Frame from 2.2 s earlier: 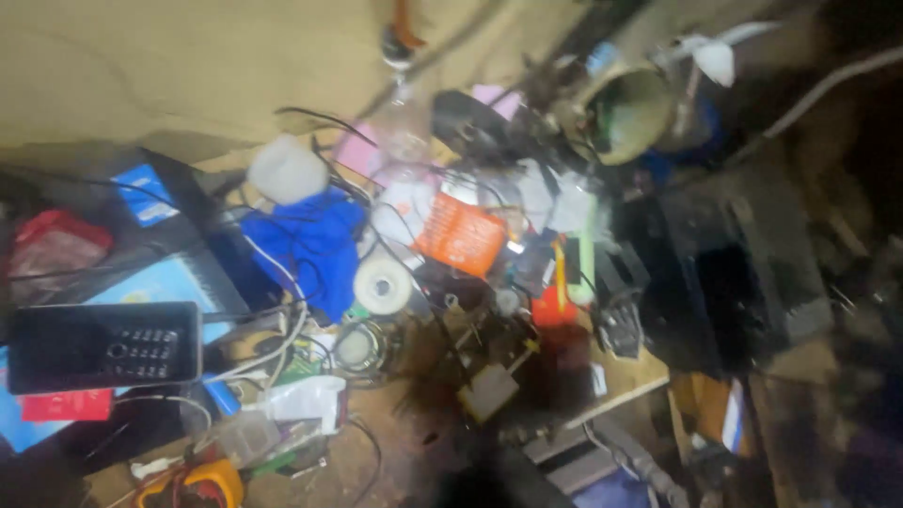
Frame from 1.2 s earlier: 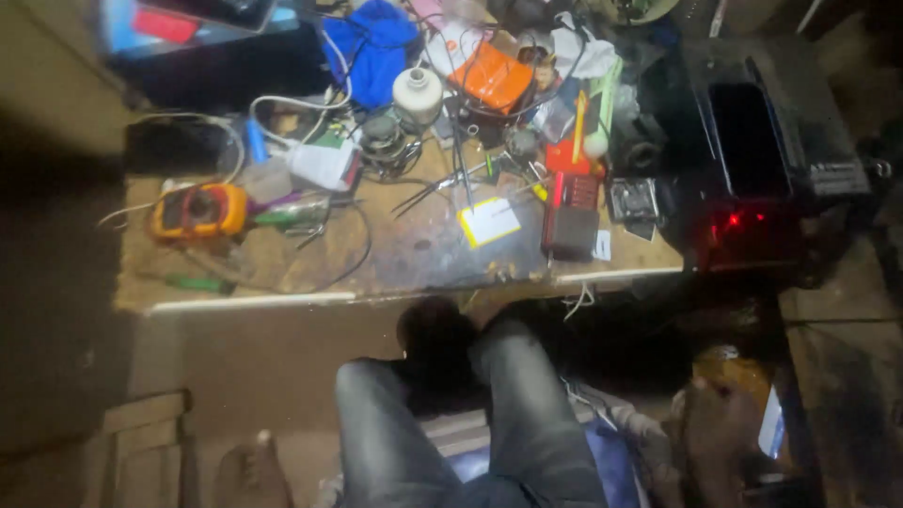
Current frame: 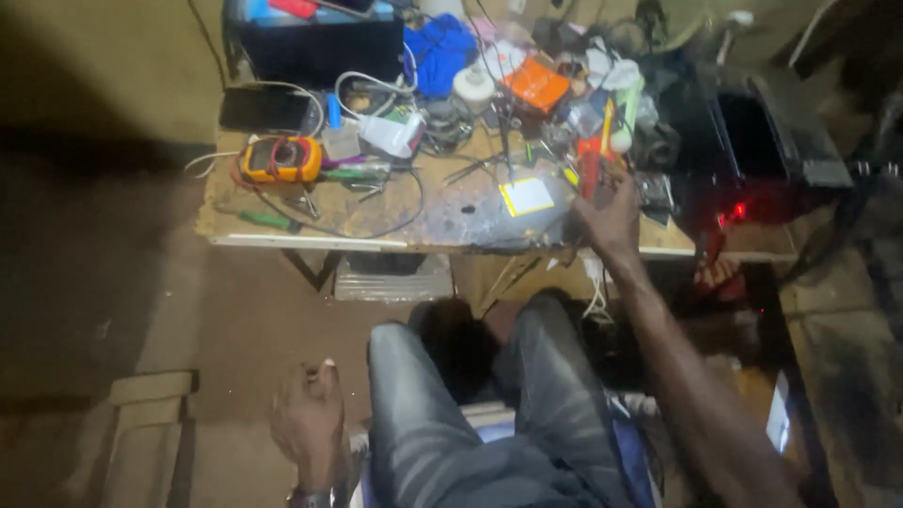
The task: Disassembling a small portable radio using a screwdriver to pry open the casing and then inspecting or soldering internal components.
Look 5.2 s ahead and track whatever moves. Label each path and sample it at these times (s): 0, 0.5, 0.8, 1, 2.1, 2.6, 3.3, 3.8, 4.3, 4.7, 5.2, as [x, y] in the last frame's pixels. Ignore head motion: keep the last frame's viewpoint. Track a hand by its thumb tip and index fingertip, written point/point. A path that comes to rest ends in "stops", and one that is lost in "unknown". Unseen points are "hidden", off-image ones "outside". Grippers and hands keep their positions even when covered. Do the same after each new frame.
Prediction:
red portable radio: [595, 188] [487, 244] [447, 255] [419, 254] [430, 233] [422, 240] [423, 234] [423, 231] [430, 235] stops
dark grey speaker grille: [550, 232] [493, 261] [458, 279] [426, 273] [438, 251] [432, 261] [432, 249] stops
left hand: [327, 367]/[315, 374] [455, 280]/[495, 255] [417, 250]/[459, 237] [390, 250]/[426, 244] [399, 216]/[445, 207] [397, 229]/[424, 238] [403, 223]/[434, 215] [402, 216]/[431, 207] [408, 220]/[440, 215] stops
right hand: [573, 196]/[607, 166] [473, 281]/[488, 213] [457, 314]/[451, 235] [464, 278]/[437, 240] [454, 263]/[435, 204] [452, 254]/[430, 214] [545, 170]/[533, 171] [517, 161]/[511, 168] [512, 167]/[514, 177] [509, 169]/[521, 174] [517, 161]/[526, 163]

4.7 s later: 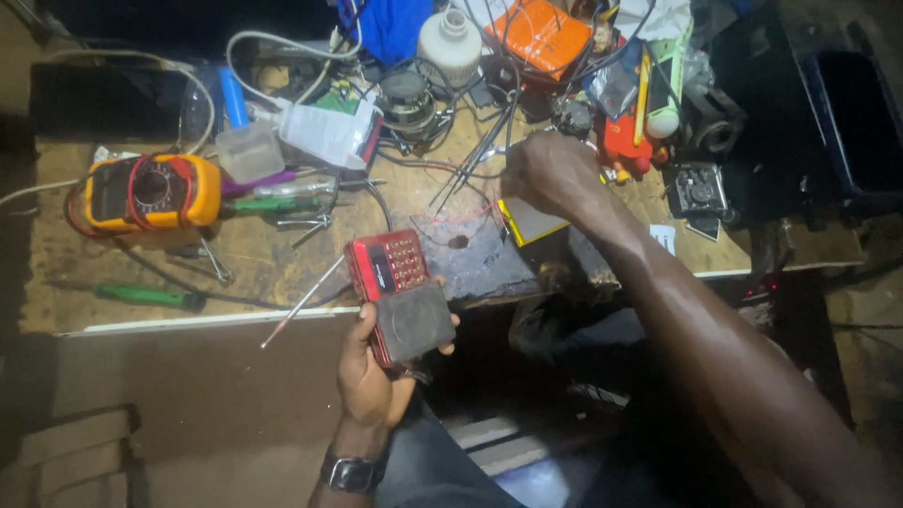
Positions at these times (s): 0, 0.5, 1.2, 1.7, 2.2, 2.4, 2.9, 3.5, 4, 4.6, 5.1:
metal pry tool: hidden hidden [637, 55] [543, 172] [477, 227] [464, 233] [450, 242] [449, 233] [451, 232] [451, 236] [445, 241]
dark grey speaker grille: [415, 323] [418, 325] [409, 325] [403, 320] [386, 324] [392, 329] [389, 334] [392, 340] [399, 338] [413, 338] [400, 339]
left hand: [366, 305]/[420, 275] [369, 308]/[416, 275] [362, 311]/[414, 272] [357, 311]/[404, 263] [332, 310]/[392, 280] [336, 312]/[401, 283] [341, 316]/[402, 276] [334, 319]/[415, 285] [353, 329]/[389, 252] [362, 320]/[397, 260] [340, 323]/[398, 252]
right hand: [509, 180]/[526, 185] [518, 162]/[531, 165] [630, 35]/[636, 42] [560, 129]/[550, 131] [475, 206]/[468, 223] [459, 248]/[426, 247] [446, 252]/[416, 254] [455, 226]/[430, 235] [451, 227]/[437, 235] [440, 243]/[434, 246] [444, 243]/[441, 243]

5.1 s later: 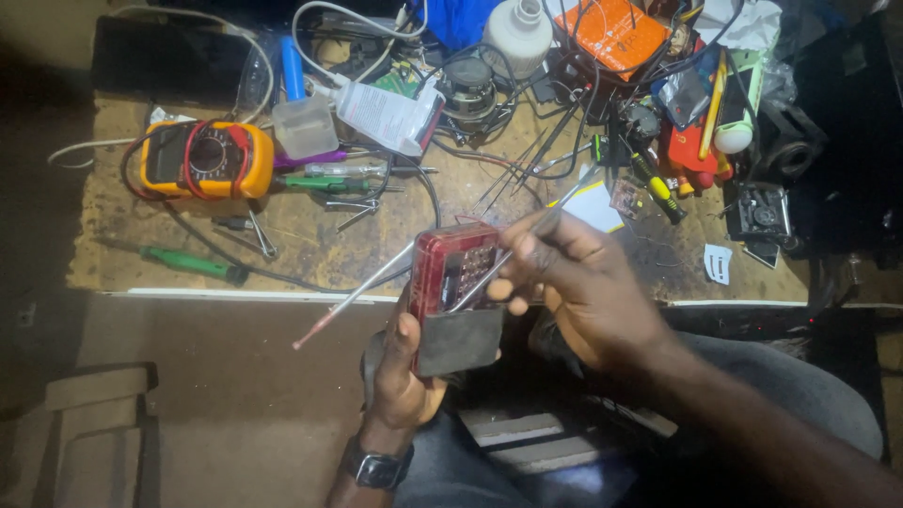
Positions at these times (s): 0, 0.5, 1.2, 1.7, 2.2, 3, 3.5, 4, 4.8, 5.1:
red portable radio: [457, 298] [464, 301] [462, 302] [468, 301] [465, 298] [379, 274] [375, 269] [379, 268] [424, 285] [437, 288]
metal pry tool: [519, 244] [535, 243] [524, 247] [539, 257] [532, 264] [514, 328] [500, 294] [505, 292] [470, 326] [481, 323]
dark grey speaker grille: [460, 341] [466, 347] [466, 349] [470, 352] [467, 349] [393, 293] [392, 290] [396, 289] [439, 316] [454, 320]
left hand: [407, 319]/[460, 249] [411, 324]/[458, 262] [416, 332]/[451, 253] [414, 334]/[437, 267] [408, 320]/[453, 261] [331, 309]/[425, 249] [337, 308]/[399, 247] [338, 305]/[395, 243] [367, 304]/[433, 253] [387, 301]/[444, 325]
right hand: [517, 246]/[511, 245] [518, 262]/[503, 255] [526, 246]/[516, 246] [520, 278]/[511, 269] [516, 285]/[506, 270] [476, 335]/[484, 331] [485, 301]/[494, 299] [514, 272]/[494, 293] [462, 342]/[441, 270] [478, 359]/[454, 275]

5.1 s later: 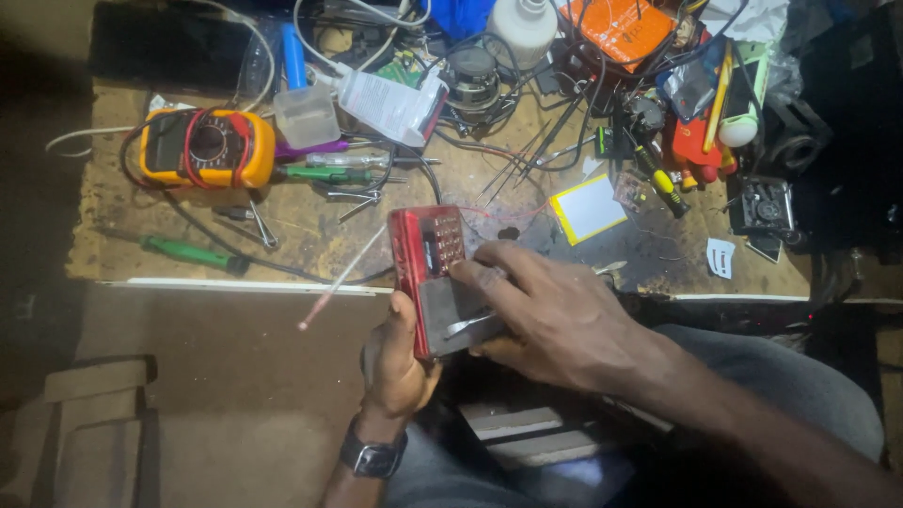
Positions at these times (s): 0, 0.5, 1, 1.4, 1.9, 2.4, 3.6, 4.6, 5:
red portable radio: [442, 281] [442, 282] [439, 271] [448, 285] [445, 286] [445, 286] [463, 297] [462, 290] [475, 305]
metal pry tool: [487, 316] [465, 330] [586, 314] [554, 303] [546, 319] [551, 329] [565, 271] [575, 299] [527, 257]
dark grey speaker grille: [459, 313] [447, 315] [431, 302] [437, 315] [437, 316] [440, 316] [464, 322] [465, 322] [475, 321]
left hand: [392, 293]/[449, 318] [380, 303]/[448, 267] [394, 315]/[434, 263] [370, 311]/[434, 237] [375, 312]/[432, 237] [378, 311]/[432, 241] [454, 337]/[458, 252] [460, 329]/[462, 244] [493, 359]/[478, 266]
right hand: [483, 352]/[459, 267] [447, 359]/[460, 271] [540, 288]/[514, 251] [556, 325]/[506, 289] [536, 338]/[497, 307] [534, 354]/[500, 320] [535, 289]/[490, 275] [532, 297]/[497, 291] [510, 261]/[493, 260]

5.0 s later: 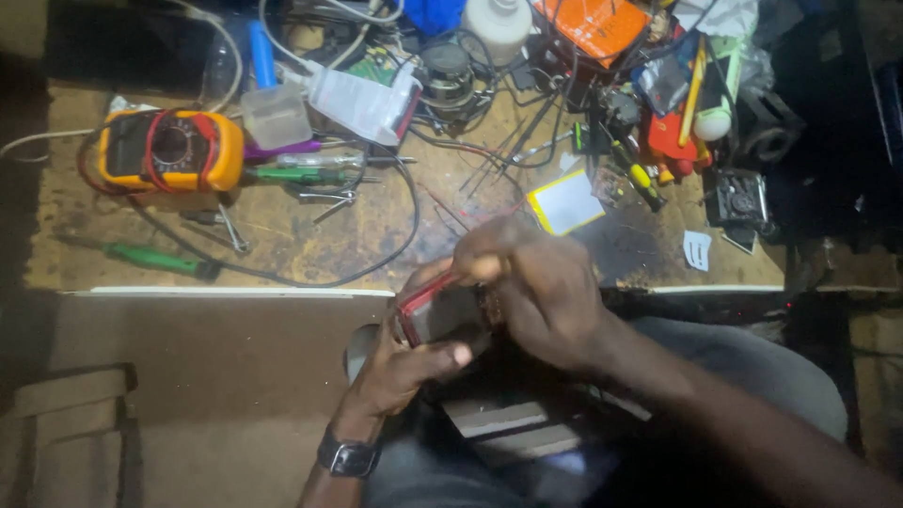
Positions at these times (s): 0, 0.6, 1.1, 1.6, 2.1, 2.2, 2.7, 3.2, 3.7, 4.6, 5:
red portable radio: [451, 305] [464, 318] [461, 318] [438, 320] [428, 279] [410, 272] [417, 270] [416, 282] [419, 284] [423, 288] [413, 290]
metal pry tool: [497, 257] [517, 225] [529, 228] [451, 285] [421, 294] [415, 295] [420, 285] [466, 254] [484, 248] [491, 235] [493, 230]
dark grey speaker grille: [451, 322] [456, 341] [456, 342] [442, 340] [425, 310] [412, 309] [414, 312] [408, 299] [411, 290] [398, 310] [374, 309]
left hand: [469, 359]/[454, 265] [463, 363]/[472, 263] [472, 370]/[472, 262] [475, 364]/[463, 259] [360, 318]/[397, 231] [349, 299]/[379, 225] [370, 302]/[381, 226] [353, 283]/[401, 232] [340, 279]/[408, 232] [336, 284]/[410, 230] [323, 284]/[412, 251]
right hand: [478, 261]/[464, 260] [525, 224]/[486, 238] [536, 228]/[499, 233] [452, 302]/[440, 284] [443, 311]/[453, 283] [413, 358]/[428, 257] [420, 351]/[432, 266] [448, 290]/[434, 258] [457, 294]/[445, 258] [471, 268]/[457, 248] [477, 267]/[462, 251]

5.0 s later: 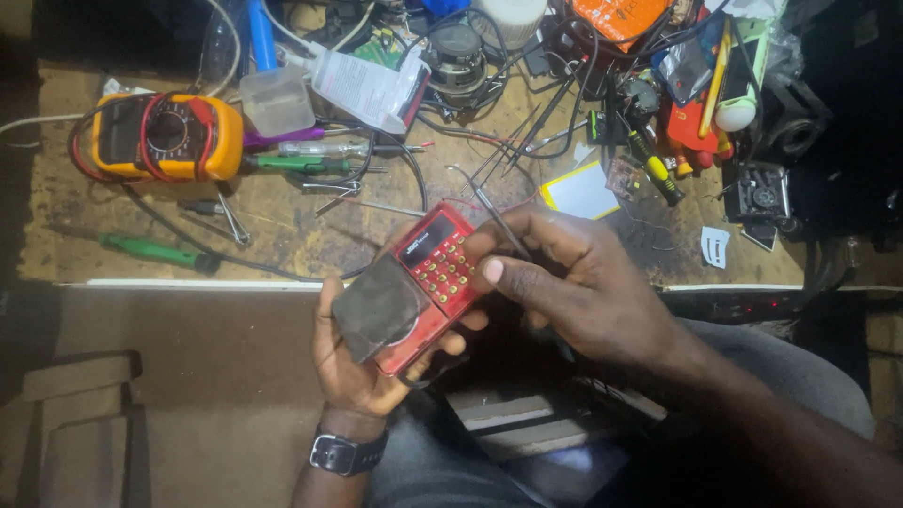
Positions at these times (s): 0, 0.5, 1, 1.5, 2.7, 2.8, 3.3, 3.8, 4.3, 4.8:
red portable radio: [419, 289] [415, 291] [417, 292] [445, 278] [396, 271] [395, 273] [390, 264] [403, 265] [401, 292] [395, 293]
metal pry tool: [505, 229] [501, 230] [501, 230] [512, 228] [478, 266] [477, 266] [474, 251] [480, 249] [461, 266] [445, 267]
dark grey speaker grille: [378, 306] [355, 304] [355, 304] [427, 330] [409, 314] [411, 316] [427, 296] [436, 294] [422, 323] [411, 344]
left hand: [325, 281]/[418, 246] [317, 279]/[424, 256] [322, 277]/[437, 267] [427, 322]/[439, 259] [399, 313]/[410, 267] [408, 317]/[408, 265] [392, 313]/[380, 243] [346, 294]/[404, 239] [366, 321]/[397, 263] [371, 318]/[395, 264]
right hand: [487, 267]/[472, 250] [485, 270]/[473, 254] [484, 273]/[473, 239] [482, 264]/[479, 211] [454, 318]/[444, 265] [455, 324]/[444, 267] [459, 291]/[472, 271] [446, 299]/[455, 260] [441, 307]/[446, 286] [429, 345]/[436, 284]

